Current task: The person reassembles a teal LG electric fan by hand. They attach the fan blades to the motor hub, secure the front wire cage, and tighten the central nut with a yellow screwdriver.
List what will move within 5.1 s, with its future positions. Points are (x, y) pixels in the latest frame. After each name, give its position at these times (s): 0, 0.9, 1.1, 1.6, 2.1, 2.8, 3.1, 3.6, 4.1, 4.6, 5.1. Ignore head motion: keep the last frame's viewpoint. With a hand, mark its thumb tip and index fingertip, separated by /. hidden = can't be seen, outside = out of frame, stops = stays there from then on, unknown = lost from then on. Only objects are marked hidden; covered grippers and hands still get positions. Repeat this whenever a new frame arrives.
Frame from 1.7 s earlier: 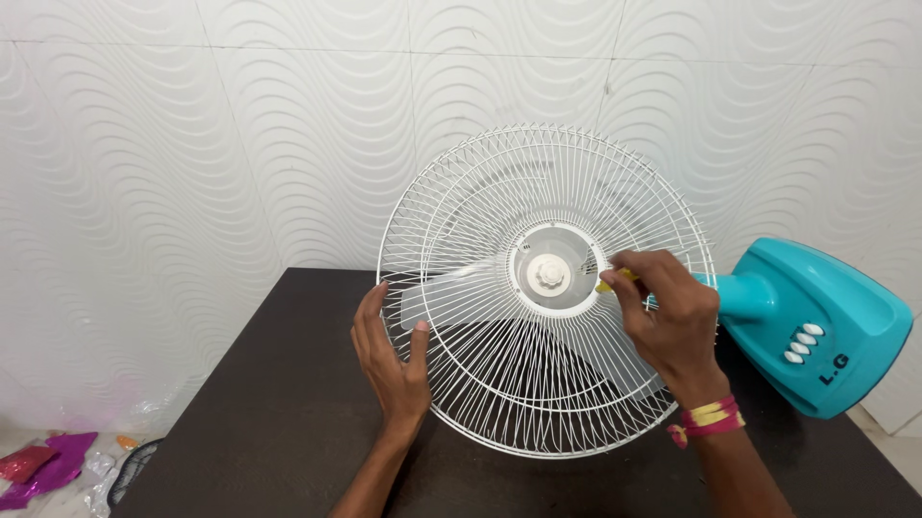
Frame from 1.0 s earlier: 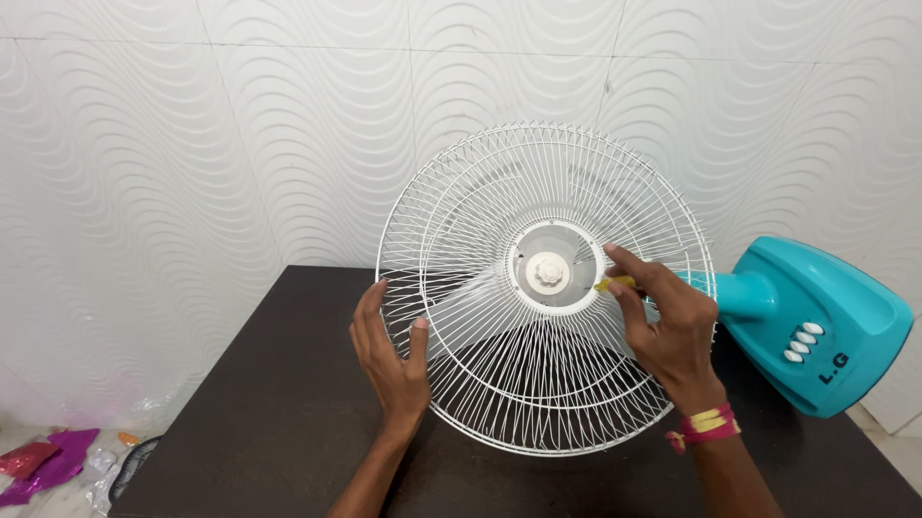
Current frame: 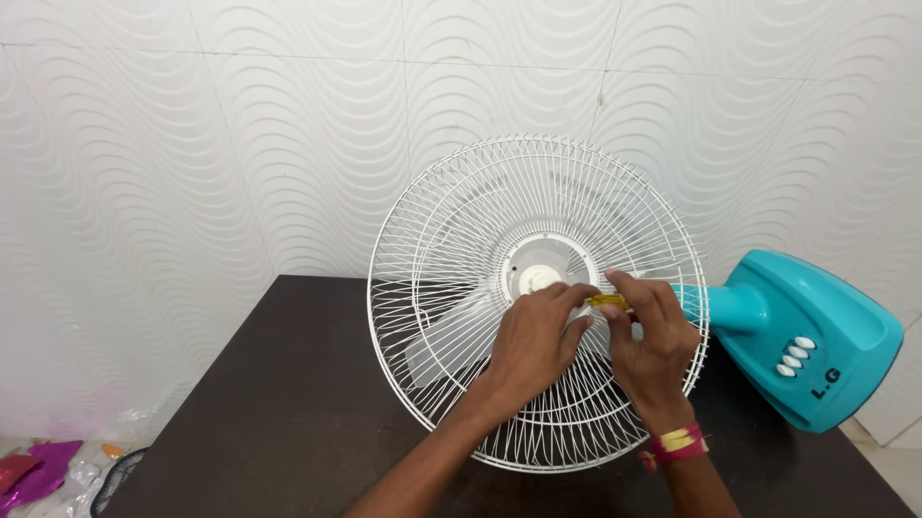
left hand: (593, 318)/(593, 290) (585, 318)/(583, 296) (582, 318)/(582, 293) (573, 323)/(579, 290) (577, 318)/(577, 296) (578, 320)/(578, 294) (574, 324)/(577, 297) stops
right hand: (597, 298)/(611, 267) (617, 296)/(614, 275) (616, 297)/(615, 278) (614, 294)/(616, 272) (592, 296)/(606, 271) (612, 302)/(619, 269) (604, 296)/(619, 267) (593, 302)/(613, 268) (592, 303)/(625, 265) (601, 300)/(625, 276) (604, 296)/(623, 269)

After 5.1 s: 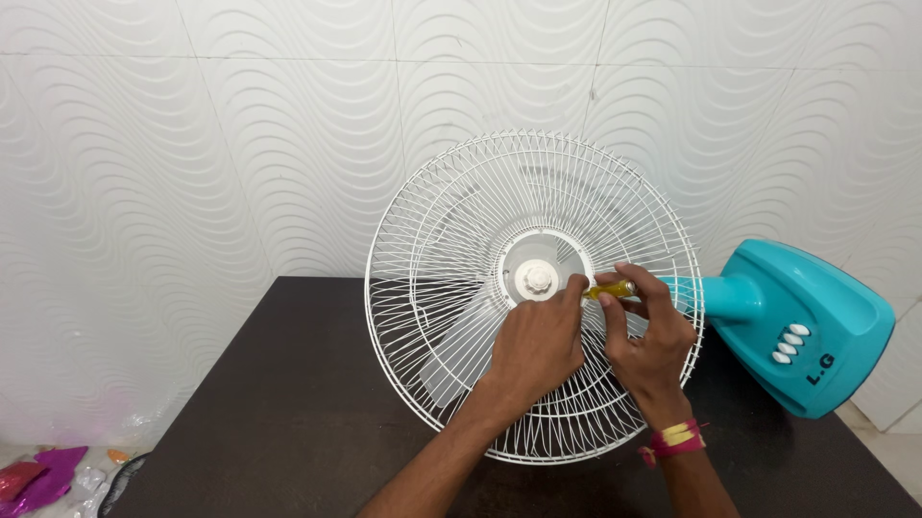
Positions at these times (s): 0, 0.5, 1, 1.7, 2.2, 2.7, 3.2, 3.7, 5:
yellow screwdriver: (609, 289) (640, 275) (631, 237) (625, 244) (599, 242) (611, 246) stops
left hand: (571, 322)/(577, 288) (567, 324)/(579, 263) (575, 322)/(575, 276) (575, 318)/(571, 269) (567, 332)/(570, 264) (575, 321)/(574, 254) (569, 333)/(580, 257) (573, 329)/(582, 257) (570, 330)/(584, 263)
right hand: (602, 290)/(621, 263) (645, 274)/(681, 254) (634, 233)/(660, 206) (626, 242)/(651, 215) (599, 245)/(610, 213) (588, 244)/(619, 215) (600, 242)/(612, 207) (609, 241)/(612, 211) (598, 243)/(622, 226)

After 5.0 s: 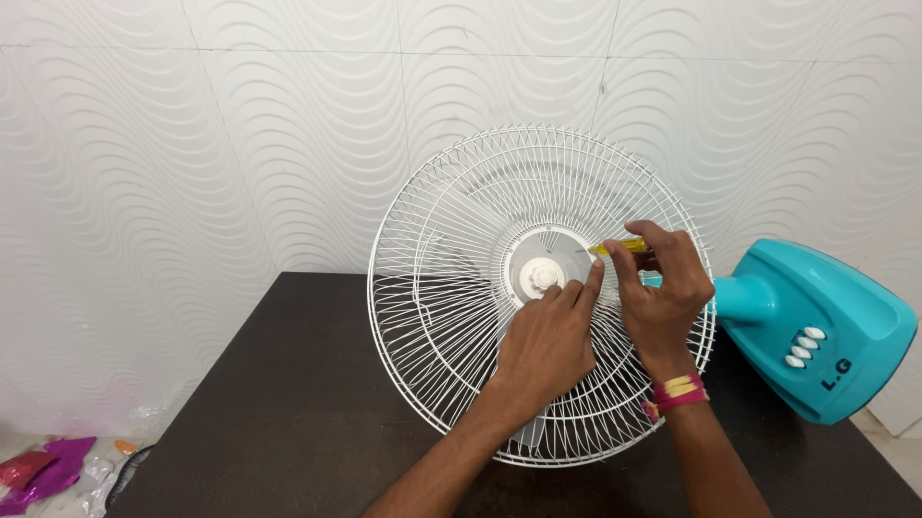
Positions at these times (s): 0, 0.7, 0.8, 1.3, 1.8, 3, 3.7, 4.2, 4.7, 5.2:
yellow screwdriver: (617, 248) (620, 247) (618, 249) (612, 250) (614, 252) (613, 254) (617, 255) (617, 253) (624, 257) (644, 267)
left hand: (575, 330)/(590, 262) (576, 332)/(590, 262) (579, 328)/(593, 259) (577, 326)/(583, 262) (575, 333)/(589, 268) (573, 326)/(568, 280) stops
right hand: (605, 241)/(630, 224) (623, 243)/(637, 224) (621, 244)/(633, 225) (608, 246)/(623, 233) (614, 246)/(627, 233) (610, 248)/(622, 237) (602, 250)/(617, 227) (606, 247)/(627, 237) (617, 254)/(638, 246) (644, 255)/(645, 221)

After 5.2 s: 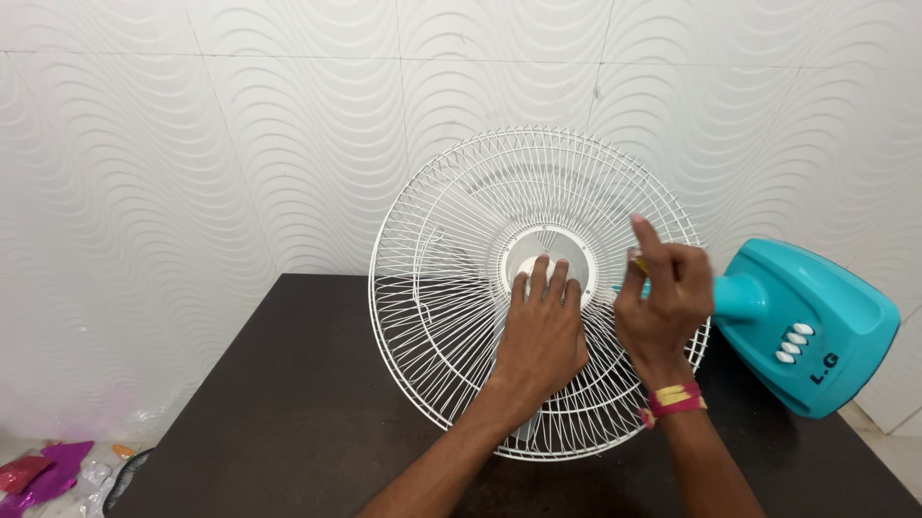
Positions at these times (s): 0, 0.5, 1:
yellow screwdriver: (638, 265) (618, 290) (618, 295)
left hand: (571, 323)/(568, 284) (574, 304)/(541, 245) (579, 304)/(533, 251)
right hand: (638, 253)/(638, 220) (617, 268)/(602, 234) (615, 274)/(602, 239)

